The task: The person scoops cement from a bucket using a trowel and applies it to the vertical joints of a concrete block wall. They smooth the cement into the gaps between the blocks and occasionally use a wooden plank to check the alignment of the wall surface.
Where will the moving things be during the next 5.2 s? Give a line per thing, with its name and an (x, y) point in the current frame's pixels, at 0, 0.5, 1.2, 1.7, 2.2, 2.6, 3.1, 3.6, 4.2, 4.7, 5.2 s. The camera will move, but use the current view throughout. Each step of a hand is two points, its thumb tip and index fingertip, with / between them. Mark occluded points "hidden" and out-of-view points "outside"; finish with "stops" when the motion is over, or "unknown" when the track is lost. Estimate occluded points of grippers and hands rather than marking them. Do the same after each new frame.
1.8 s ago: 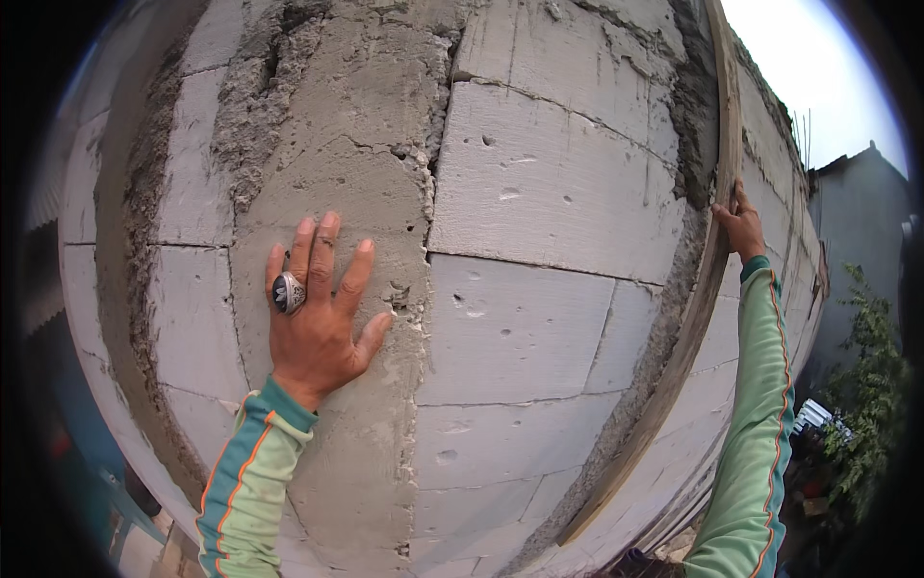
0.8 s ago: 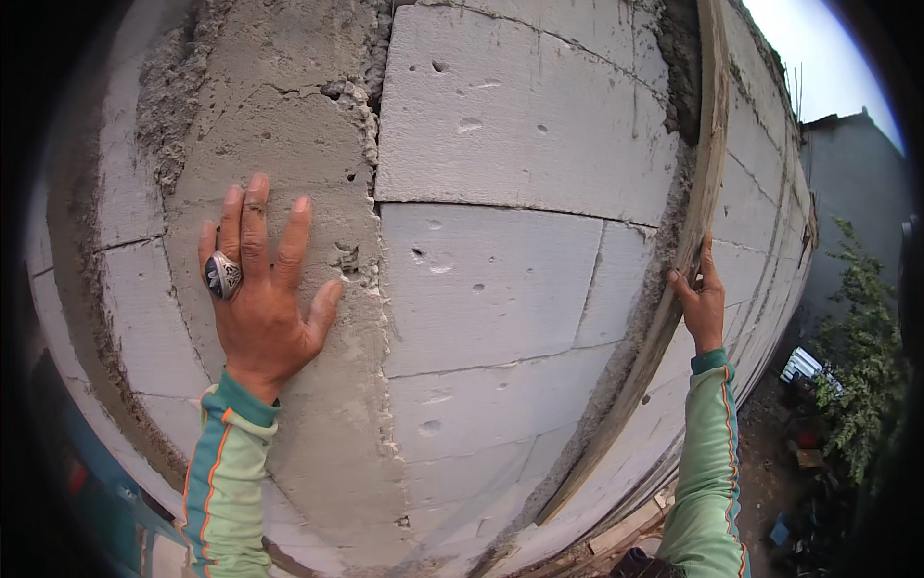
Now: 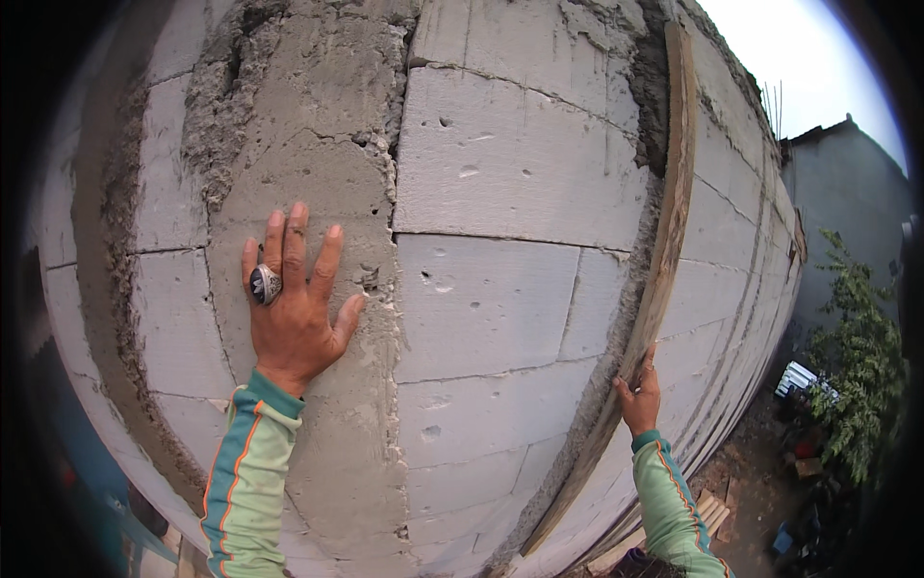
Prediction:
long wooden plank: (661, 282) (678, 294) (659, 258) (672, 252) (669, 245) (670, 238) (649, 253) (672, 313) (651, 277) (630, 295) (725, 354)
right hand: (618, 383)/(655, 347) (649, 358)/(685, 322) (664, 227)/(692, 196) (675, 205)/(700, 176) (671, 205)/(693, 173) (672, 189)/(696, 162) (623, 337)/(660, 295) (632, 397)/(670, 363) (644, 299)/(680, 269) (596, 386)/(640, 350) (653, 440)/(695, 424)

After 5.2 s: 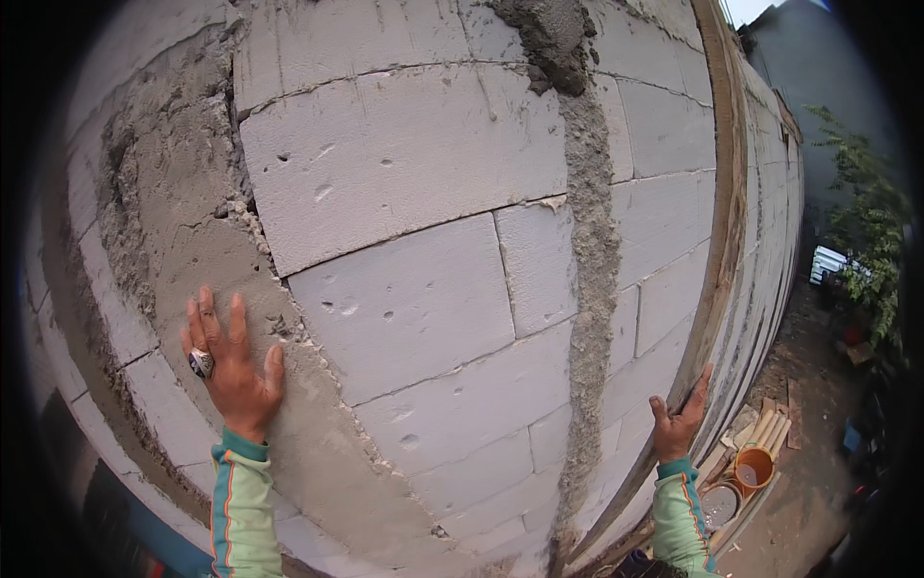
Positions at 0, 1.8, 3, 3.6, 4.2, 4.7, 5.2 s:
long wooden plank: (719, 282) (729, 416) (706, 323) stops
right hand: (665, 393)/(712, 365) (727, 443)/(735, 431) (656, 532)/(683, 519) (641, 568)/(664, 560) outside outside outside

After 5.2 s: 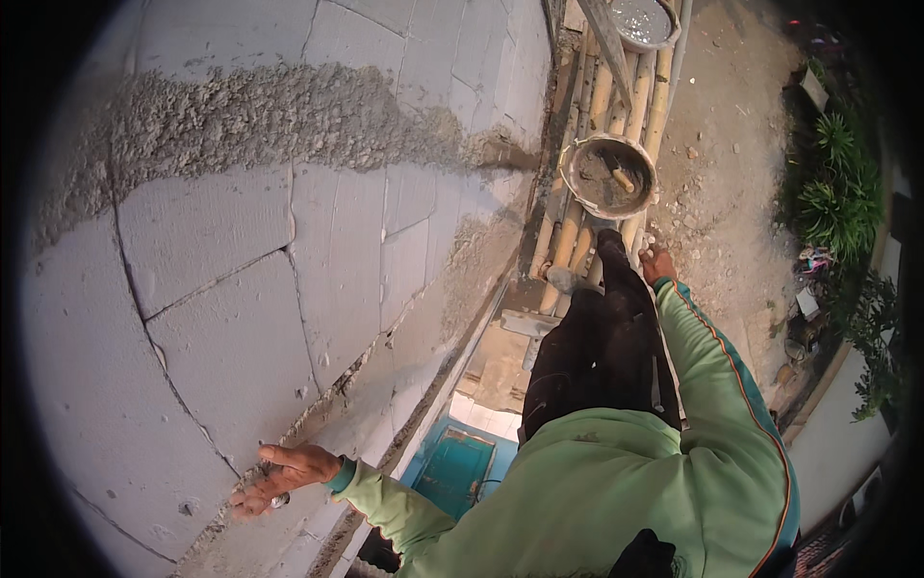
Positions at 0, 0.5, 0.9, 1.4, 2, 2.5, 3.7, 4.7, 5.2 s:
wooden-handled trowel: (615, 172) (610, 171) (607, 158) (621, 190) (619, 192) (604, 185) (605, 203) (604, 187) (498, 180)
left hand: (260, 449)/(231, 492) (242, 471)/(220, 511) (255, 450)/(225, 489) (254, 444)/(221, 484) (247, 453)/(220, 501) (257, 457)/(229, 500) (246, 447)/(212, 476) (269, 445)/(233, 487) (266, 445)/(227, 488)
right hand: (643, 252)/(652, 245) (607, 196)/(614, 195) (608, 174)/(613, 172) (624, 199)/(630, 205) (618, 210)/(627, 205) (589, 201)/(591, 192) (602, 206)/(607, 202) (574, 204)/(584, 199) (487, 192)/(487, 196)

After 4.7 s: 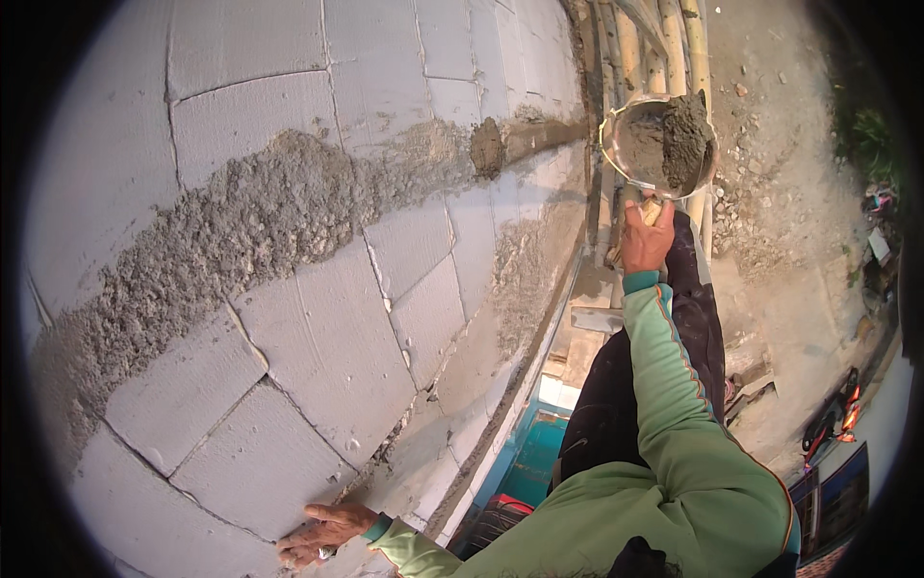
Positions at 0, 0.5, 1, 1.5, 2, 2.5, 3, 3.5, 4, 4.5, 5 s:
wooden-handled trowel: (668, 176) (537, 175) (497, 175) (633, 185) (561, 207) (512, 179) (534, 199) (528, 186) (527, 214) (502, 239) (579, 198)
left hand: (306, 510)/(278, 542) (301, 514)/(272, 546) (298, 519)/(272, 548) (291, 515)/(270, 549) (308, 521)/(279, 531) (281, 527)/(256, 555) (283, 508)/(255, 539) (286, 511)/(258, 543) (289, 516)/(262, 550) stops
right hand: (632, 203)/(645, 194) (525, 194)/(526, 197) (506, 189)/(506, 203) (580, 207)/(594, 194) (564, 218)/(556, 232) (525, 180)/(515, 200) (546, 201)/(535, 222) (535, 184)/(527, 206) (512, 227)/(512, 237) (498, 266)/(506, 268) (575, 234)/(567, 231)

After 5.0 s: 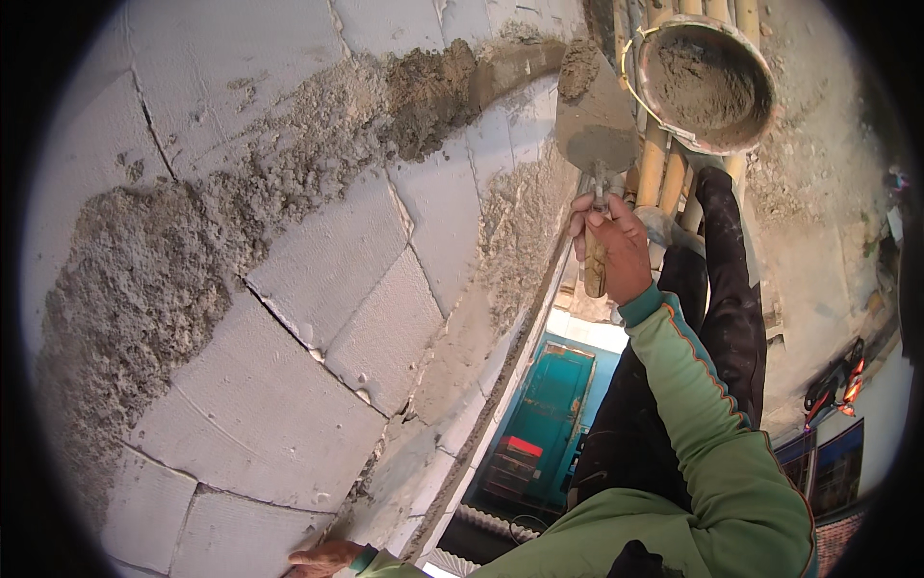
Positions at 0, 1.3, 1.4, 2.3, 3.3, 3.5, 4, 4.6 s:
wooden-handled trowel: (596, 159) (690, 103) (702, 112) (342, 263) (702, 122) (726, 128) (815, 192) (449, 245)
right hand: (590, 216)/(578, 208) (697, 108)/(700, 128) (703, 126)/(707, 141) (369, 349)/(379, 298) (704, 123)/(713, 141) (727, 151)/(732, 141) (801, 255)/(780, 203) (433, 359)/(447, 303)

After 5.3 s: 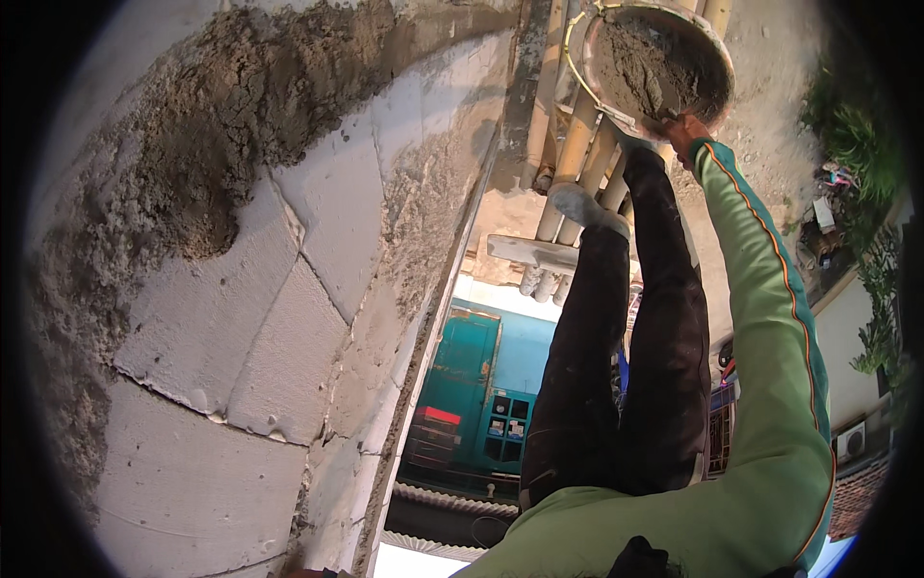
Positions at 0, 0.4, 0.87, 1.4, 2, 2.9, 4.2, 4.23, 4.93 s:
wooden-handled trowel: (664, 116) (671, 116) (832, 358) (225, 393) (306, 235) (302, 272) (762, 221) (763, 224) (759, 120)
left hand: outside outside outside (268, 577)/outside outside outside (262, 564)/outside (263, 564)/outside (271, 568)/outside
right hand: (658, 118)/(666, 129) (676, 132)/(680, 140) (760, 420)/(780, 361) (249, 468)/(244, 433) (310, 301)/(327, 298) (296, 353)/(316, 337) (738, 260)/(744, 249) (738, 262)/(744, 252) (749, 154)/(749, 152)

